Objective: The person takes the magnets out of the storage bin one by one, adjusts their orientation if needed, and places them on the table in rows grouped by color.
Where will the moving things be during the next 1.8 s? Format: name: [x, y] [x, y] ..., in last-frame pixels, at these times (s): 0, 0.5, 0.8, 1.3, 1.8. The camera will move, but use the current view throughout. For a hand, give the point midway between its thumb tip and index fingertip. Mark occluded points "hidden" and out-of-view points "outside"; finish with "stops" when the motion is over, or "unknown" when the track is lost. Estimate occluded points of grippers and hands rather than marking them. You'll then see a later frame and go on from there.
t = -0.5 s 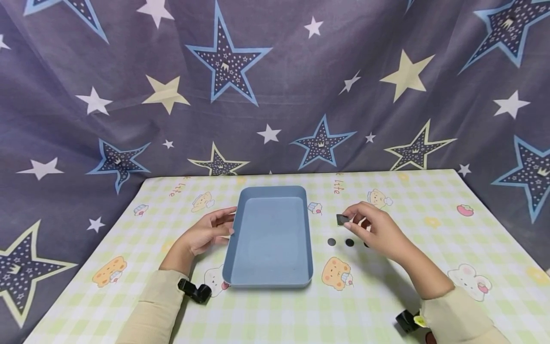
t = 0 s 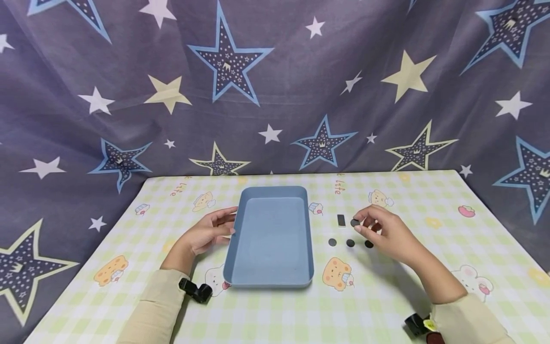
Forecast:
round black magnet: [355, 223] [365, 224] [372, 225] [380, 226] [386, 232]
right hand: [347, 223] [356, 224] [362, 226] [371, 226] [377, 232]

